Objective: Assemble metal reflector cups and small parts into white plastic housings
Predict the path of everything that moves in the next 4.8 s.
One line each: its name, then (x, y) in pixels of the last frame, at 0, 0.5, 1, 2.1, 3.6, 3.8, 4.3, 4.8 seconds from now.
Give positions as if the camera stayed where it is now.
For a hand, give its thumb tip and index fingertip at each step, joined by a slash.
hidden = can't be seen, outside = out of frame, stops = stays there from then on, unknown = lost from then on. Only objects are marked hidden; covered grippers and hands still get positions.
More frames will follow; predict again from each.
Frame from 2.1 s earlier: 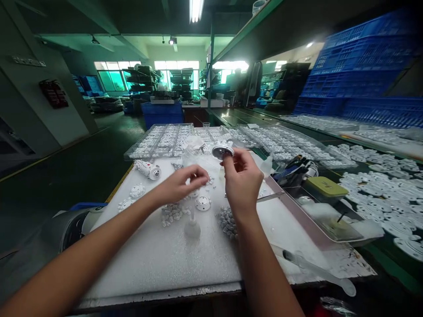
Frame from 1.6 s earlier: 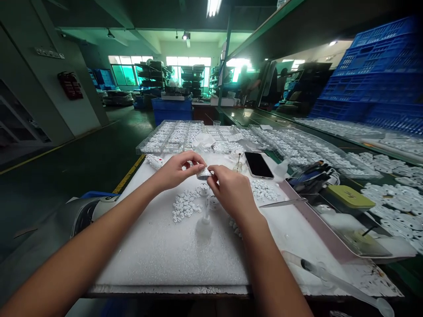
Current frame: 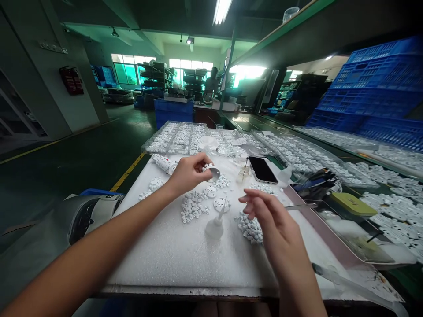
white dome-shaped housing: (213, 173) (214, 176) (217, 187) (218, 191) (209, 179) stops
translucent glue squeeze bottle: (214, 229) (237, 221) (277, 215) (261, 216) (208, 229) stops
thin black-handled applicator: (245, 166) (245, 166) (245, 166) (245, 166) (245, 166) (245, 166) (251, 156) (230, 169)
left hand: (211, 173)/(211, 171) (217, 175)/(209, 175) (219, 190)/(212, 185) (218, 192)/(212, 187) (210, 179)/(202, 178) (211, 180)/(204, 179) (212, 181)/(204, 179) (208, 181)/(204, 176)
right hand: (251, 195)/(243, 191) (232, 223)/(231, 220) (276, 202)/(281, 201) (261, 208)/(266, 212) (205, 235)/(221, 226) (247, 185)/(260, 178) (250, 149)/(247, 157) (236, 162)/(228, 170)

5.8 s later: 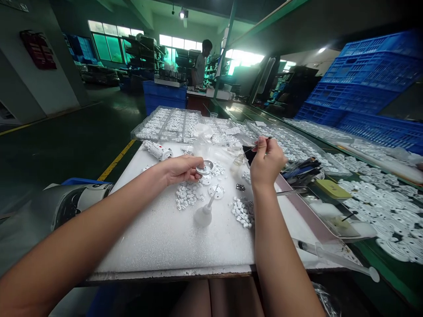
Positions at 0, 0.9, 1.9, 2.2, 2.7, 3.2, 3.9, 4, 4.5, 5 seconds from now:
white dome-shaped housing: (205, 167) (206, 168) (232, 152) (234, 152) (231, 153) (215, 155) stops
thin black-handled applicator: (258, 144) (243, 154) hidden hidden hidden (241, 152) stops
left hand: (208, 167)/(202, 165) (208, 167)/(201, 165) (210, 166)/(206, 162) (209, 170)/(206, 165) (207, 172)/(204, 169) (217, 147)/(214, 144) (221, 146)/(219, 149) (221, 148)/(220, 151) (219, 144)/(220, 150) (219, 143)/(215, 150)
right hand: (264, 136)/(255, 146) (248, 144)/(244, 153) (238, 153)/(233, 156) (240, 153)/(235, 155) (237, 152)/(231, 154) (223, 156)/(216, 153) (222, 156)/(217, 154) stops

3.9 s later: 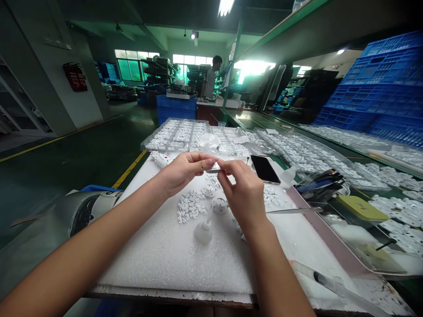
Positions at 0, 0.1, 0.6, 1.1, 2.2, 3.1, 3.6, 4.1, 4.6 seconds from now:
white dome-shaped housing: (213, 168) (213, 169) (214, 168) (216, 168) (215, 165) (210, 167) (207, 177) (209, 182) (210, 187)
translucent glue squeeze bottle: (204, 232) (204, 232) (204, 232) (204, 232) (204, 232) (204, 232) (240, 216) (267, 203) (260, 209)
left hand: (218, 159)/(218, 162) (219, 161)/(220, 163) (217, 156)/(219, 162) (218, 156)/(214, 162) (217, 168)/(214, 164) (211, 169)/(208, 162) (210, 175)/(206, 168) (208, 182)/(207, 177) (210, 188)/(210, 181)
right hand: (221, 169)/(217, 167) (221, 169)/(216, 167) (220, 169)/(216, 168) (223, 169)/(219, 167) (223, 170)/(219, 167) (228, 212)/(234, 199) (226, 218)/(230, 205) (252, 192)/(266, 189) (246, 199)/(252, 197)

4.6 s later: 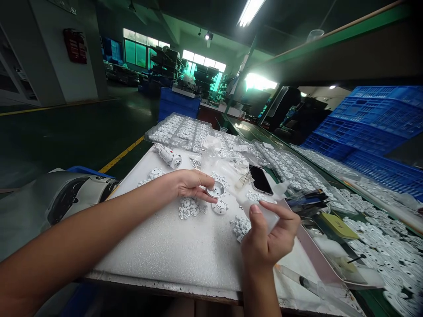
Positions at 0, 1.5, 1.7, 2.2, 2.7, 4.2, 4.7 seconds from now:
white dome-shaped housing: (216, 188) (207, 176) (206, 176) (208, 177) (209, 178) (214, 166) (231, 163)
translucent glue squeeze bottle: (264, 216) (198, 229) stops
thin black-handled applicator: (248, 173) (248, 173) (248, 173) (260, 163) (230, 167) hidden hidden
left hand: (217, 189)/(216, 182) (208, 174)/(203, 171) (209, 175)/(204, 170) (210, 177)/(206, 174) (210, 177)/(207, 174) (214, 168)/(213, 161) (222, 174)/(228, 143)
right hand: (256, 205)/(260, 204) (192, 240)/(209, 219) (248, 182)/(263, 178) (265, 156)/(263, 160) (245, 164)/(240, 165) (227, 164)/(232, 161) (239, 168)/(234, 160)

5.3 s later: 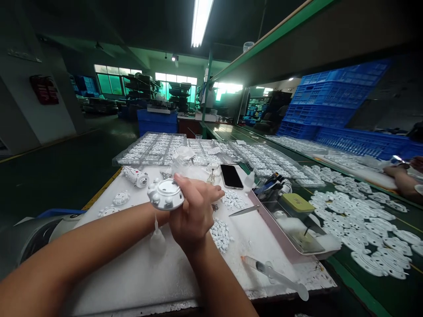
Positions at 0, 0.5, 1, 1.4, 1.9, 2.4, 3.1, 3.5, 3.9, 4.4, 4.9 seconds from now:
white dome-shaped housing: (166, 195) (157, 198) (182, 175) (171, 170) (166, 176) (163, 176) (159, 172) (157, 176) (156, 175) (163, 189) (172, 199)
translucent glue squeeze bottle: (157, 241) (157, 241) (157, 241) (157, 241) (157, 241) (157, 241) (157, 241) (141, 267) (137, 292) (207, 193) (205, 220)
right hand: (178, 189)/(176, 173) (173, 191)/(166, 177) (190, 178)/(185, 161) (179, 174)/(175, 170) (173, 178)/(170, 180) (174, 179)/(170, 183) (172, 193)/(178, 188) (154, 239)/(155, 225) (131, 301)/(113, 290) (192, 189)/(205, 181) (199, 206)/(206, 213)

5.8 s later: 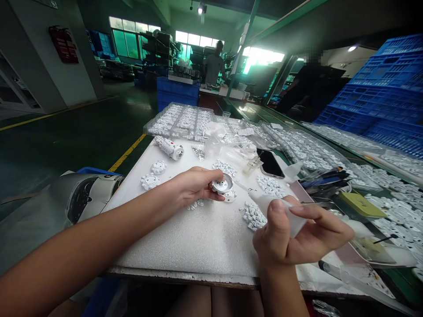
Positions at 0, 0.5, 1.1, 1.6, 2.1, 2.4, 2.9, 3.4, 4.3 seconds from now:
white dome-shaped housing: (222, 183) (221, 181) (200, 154) (207, 162) (208, 164) (209, 166) (211, 167) (210, 167) (216, 158)
translucent glue squeeze bottle: (279, 214) (282, 215) (202, 217) stops
thin black-handled applicator: (258, 158) (258, 158) (258, 158) (262, 156) (285, 146) (251, 156) (246, 159) (280, 147) (259, 155)
left hand: (227, 178)/(229, 181) (226, 177)/(227, 179) (203, 150)/(200, 151) (211, 160)/(209, 160) (215, 162)/(211, 162) (214, 164)/(210, 161) (217, 165)/(214, 162) (215, 165)/(212, 163) (219, 160)/(220, 157)
right hand: (274, 201)/(291, 211) (281, 202)/(297, 213) (204, 221)/(212, 216) (256, 155)/(263, 154) (291, 141)/(281, 139) (264, 156)/(251, 153) (255, 160)/(244, 157) (286, 144)/(276, 149) (220, 163)/(219, 163)

